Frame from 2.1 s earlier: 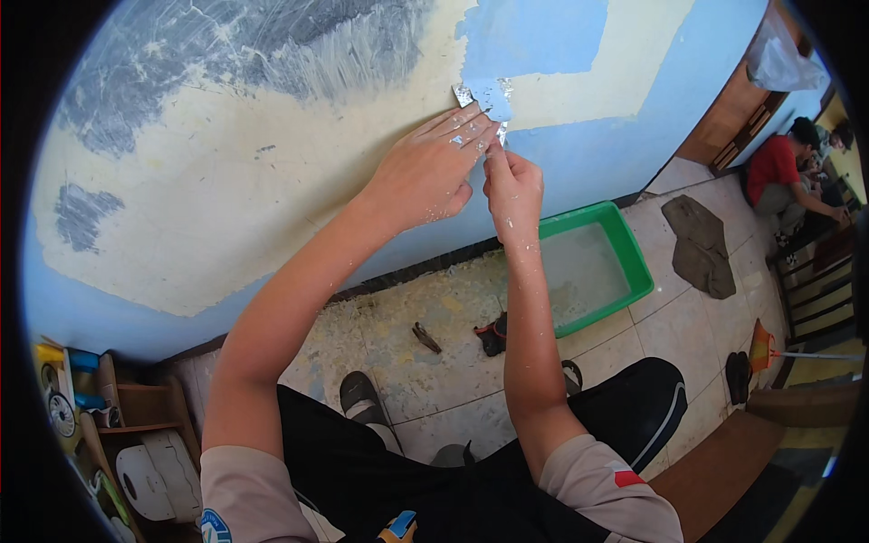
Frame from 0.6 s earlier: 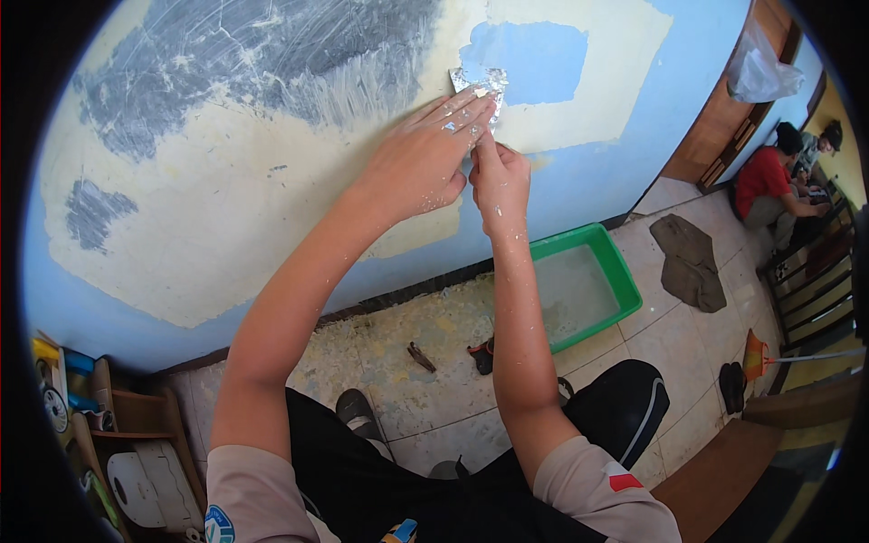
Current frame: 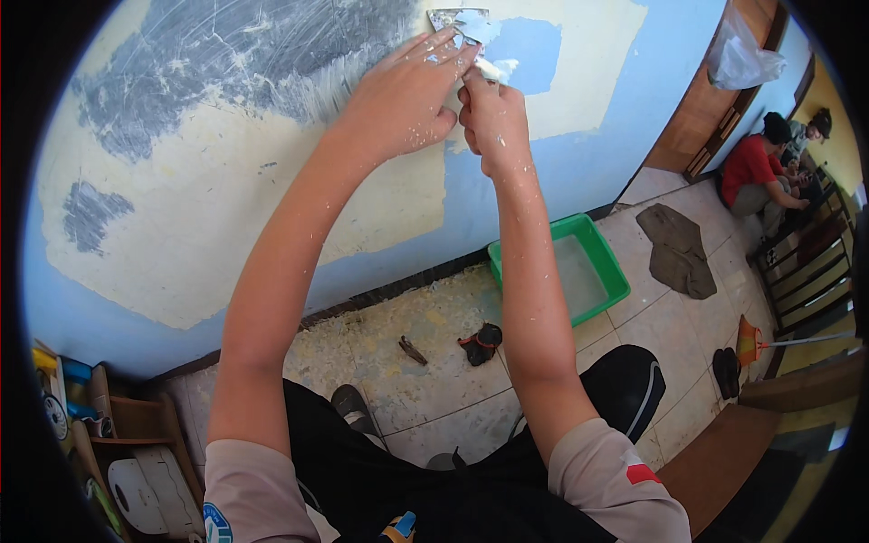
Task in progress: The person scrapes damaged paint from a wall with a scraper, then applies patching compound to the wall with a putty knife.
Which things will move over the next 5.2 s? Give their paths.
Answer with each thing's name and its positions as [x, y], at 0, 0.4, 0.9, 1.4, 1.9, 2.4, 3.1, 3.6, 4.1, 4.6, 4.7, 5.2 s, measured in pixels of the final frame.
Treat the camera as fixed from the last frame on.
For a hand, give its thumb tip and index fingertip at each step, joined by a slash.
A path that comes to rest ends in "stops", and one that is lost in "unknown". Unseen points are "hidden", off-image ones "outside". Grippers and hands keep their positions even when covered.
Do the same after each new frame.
metal paint scraper with wooden handle: [466, 45] [426, 148] [421, 306] [495, 297] [525, 279] [519, 212] [513, 133] [481, 137] [479, 132] [480, 111] [484, 98] [469, 125]
left hand: [434, 102]/[474, 52] [416, 225]/[421, 169] [362, 309]/[350, 294] [370, 294]/[362, 271] [386, 287]/[378, 265] [429, 264]/[428, 240] [496, 167]/[529, 130] [469, 175]/[497, 145] [464, 171]/[494, 137] [466, 149]/[496, 121] [468, 138]/[498, 106] [451, 168]/[487, 137]
right hand: [468, 68]/[466, 103] [439, 170]/[456, 191] [434, 315]/[446, 316] [495, 312]/[507, 314] [522, 289]/[530, 299] [528, 226]/[531, 248] [528, 152]/[530, 183] [485, 159]/[485, 190] [485, 155]/[485, 185] [484, 135]/[481, 168] [488, 124]/[487, 157] [476, 150]/[473, 183]

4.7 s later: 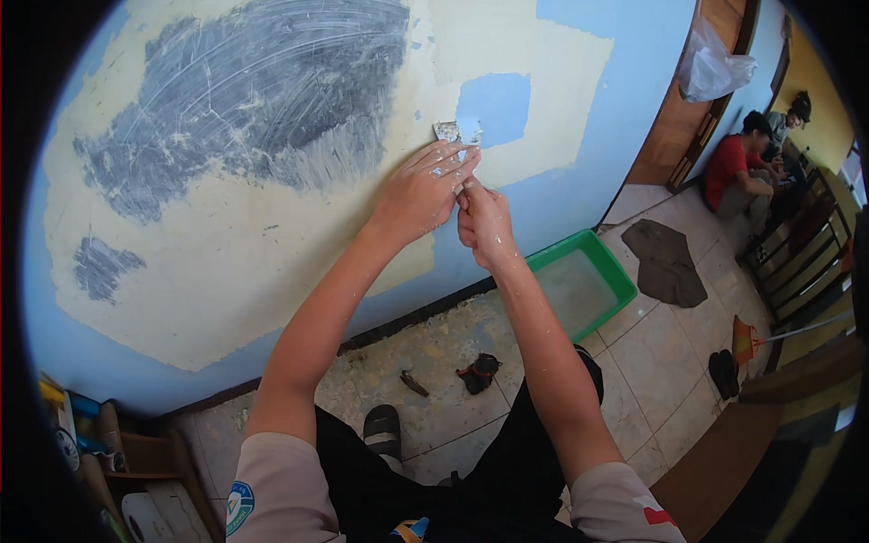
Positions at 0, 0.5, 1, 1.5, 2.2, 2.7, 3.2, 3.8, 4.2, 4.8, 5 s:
metal paint scraper with wooden handle: [462, 151] [450, 177] [448, 176] [446, 169] [462, 144] [448, 121] [487, 175] [479, 178] [477, 175] [490, 163] [482, 182]
left hand: [450, 191]/[475, 158] [436, 218]/[468, 187] [440, 220]/[466, 182] [435, 212]/[464, 178] [448, 187]/[482, 149] [448, 185]/[454, 145] [458, 287]/[455, 246] [456, 222]/[481, 175] [454, 217]/[482, 170] [463, 217]/[488, 161] [464, 237]/[481, 183]
right hand: [468, 175]/[468, 206] [458, 200]/[458, 231] [456, 198]/[457, 230] [454, 190]/[458, 223] [469, 166]/[473, 198] [469, 154]/[472, 178] [495, 200]/[508, 217] [482, 194]/[485, 225] [478, 190]/[481, 220] [498, 179]/[509, 210] [489, 199]/[499, 230]

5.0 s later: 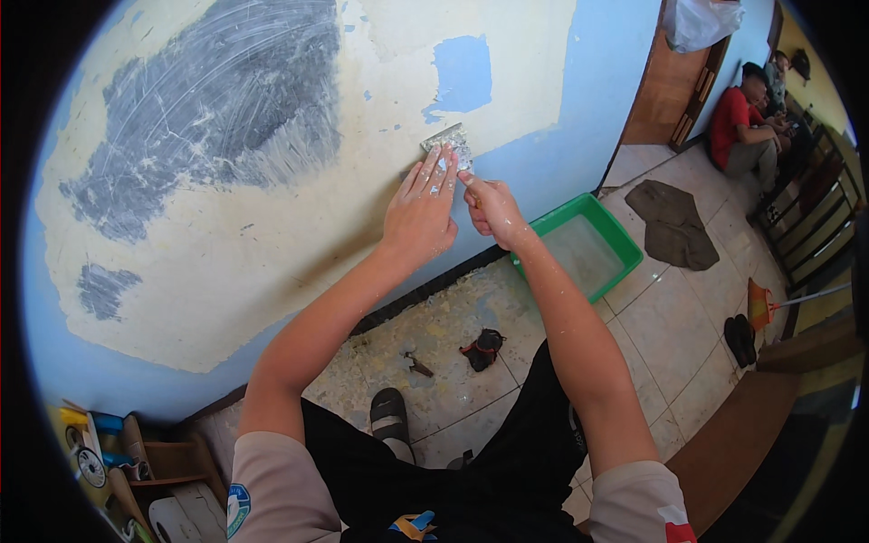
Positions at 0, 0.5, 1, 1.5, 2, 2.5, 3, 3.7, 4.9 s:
metal paint scraper with wooden handle: [454, 153] [448, 145] [444, 139] [441, 133] [443, 160] [441, 153] [439, 127] [443, 105] [471, 141]

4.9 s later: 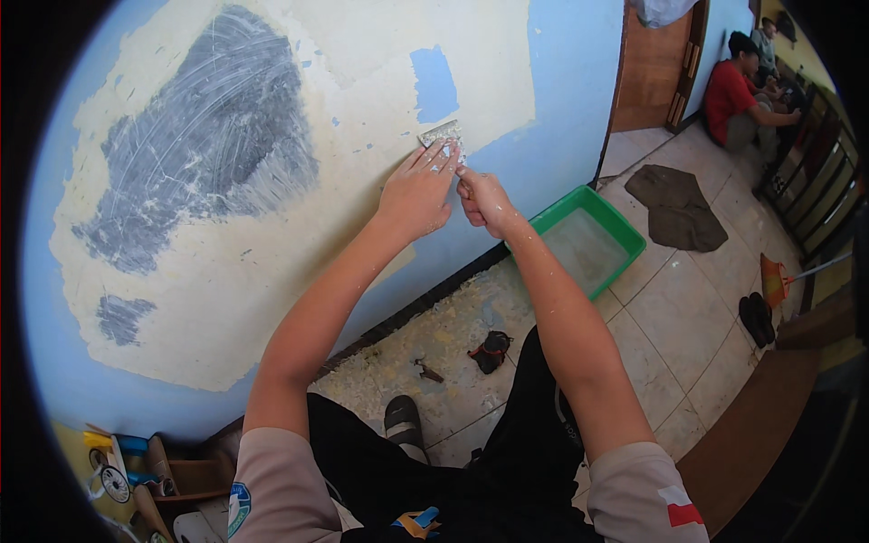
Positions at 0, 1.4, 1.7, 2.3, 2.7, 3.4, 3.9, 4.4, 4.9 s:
metal paint scraper with wooden handle: [448, 148] [445, 158] [442, 136] [439, 142] [442, 138] [442, 136] [441, 132] [439, 111] [441, 86]
left hand: [443, 200]/[454, 147] [433, 209]/[450, 154] [432, 195]/[446, 137] [428, 196]/[447, 141] [427, 191]/[444, 137] [437, 195]/[445, 142] [438, 189]/[446, 137] [438, 173]/[441, 119] [441, 144]/[445, 88]
right hand: [459, 163]/[470, 192] [452, 173]/[465, 202] [449, 152]/[459, 183] [446, 157]/[458, 187] [447, 152]/[459, 182] [452, 149]/[467, 178] [452, 144]/[469, 175] [449, 122]/[464, 155] [455, 93]/[475, 126]

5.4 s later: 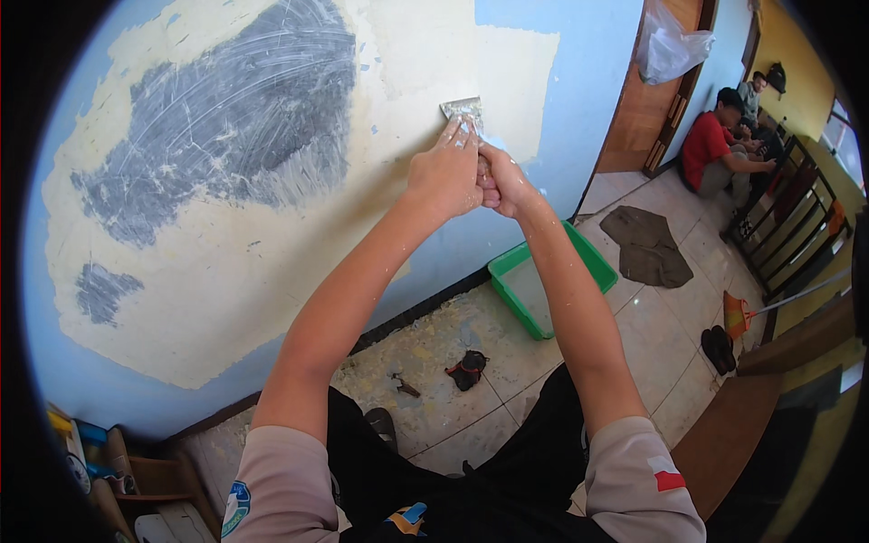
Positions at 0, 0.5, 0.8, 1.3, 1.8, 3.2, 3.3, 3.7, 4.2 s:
metal paint scraper with wooden handle: [467, 126] [475, 262] [488, 182] [491, 166] [487, 159] [482, 156] [477, 161] [481, 156] [479, 144]
left hand: [469, 181]/[469, 126] [437, 266]/[425, 243] [457, 224]/[460, 192] [475, 213]/[488, 172] [475, 211]/[483, 166] [471, 209]/[481, 166] [470, 218]/[477, 173] [482, 208]/[483, 166] [475, 206]/[478, 159]
right hand: [477, 133]/[487, 165] [486, 260]/[507, 252] [497, 194]/[503, 222] [504, 178]/[510, 208] [497, 173]/[506, 205] [490, 172]/[489, 201] [486, 178]/[483, 206] [493, 167]/[498, 197] [485, 162]/[484, 191]

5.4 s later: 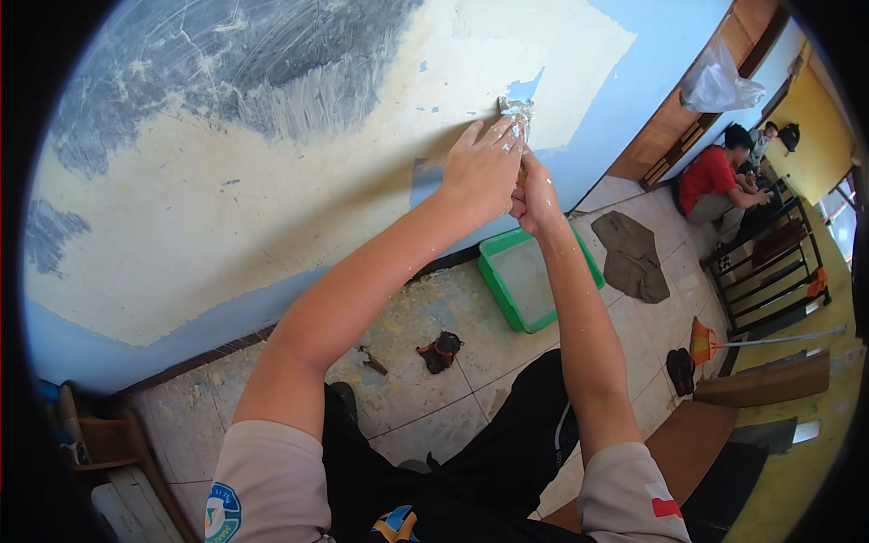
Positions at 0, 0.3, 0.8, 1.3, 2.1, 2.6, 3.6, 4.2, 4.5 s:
metal paint scraper with wooden handle: [517, 126] [514, 136] [516, 125] [513, 134] [522, 119] [518, 114] [510, 109] [500, 111] [519, 93]
left hand: [500, 186]/[517, 134] [494, 194]/[512, 141] [492, 191]/[515, 134] [497, 192]/[517, 136] [503, 179]/[526, 121] [502, 173]/[520, 119] [494, 183]/[511, 119] [470, 162]/[508, 113] [483, 136]/[524, 94]
right hand: [517, 149]/[509, 178] [518, 152]/[513, 182] [520, 142]/[517, 178] [518, 149]/[516, 184] [530, 133]/[536, 175] [520, 129]/[518, 166] [509, 130]/[483, 143] [500, 128]/[501, 161] [518, 109]/[515, 141]

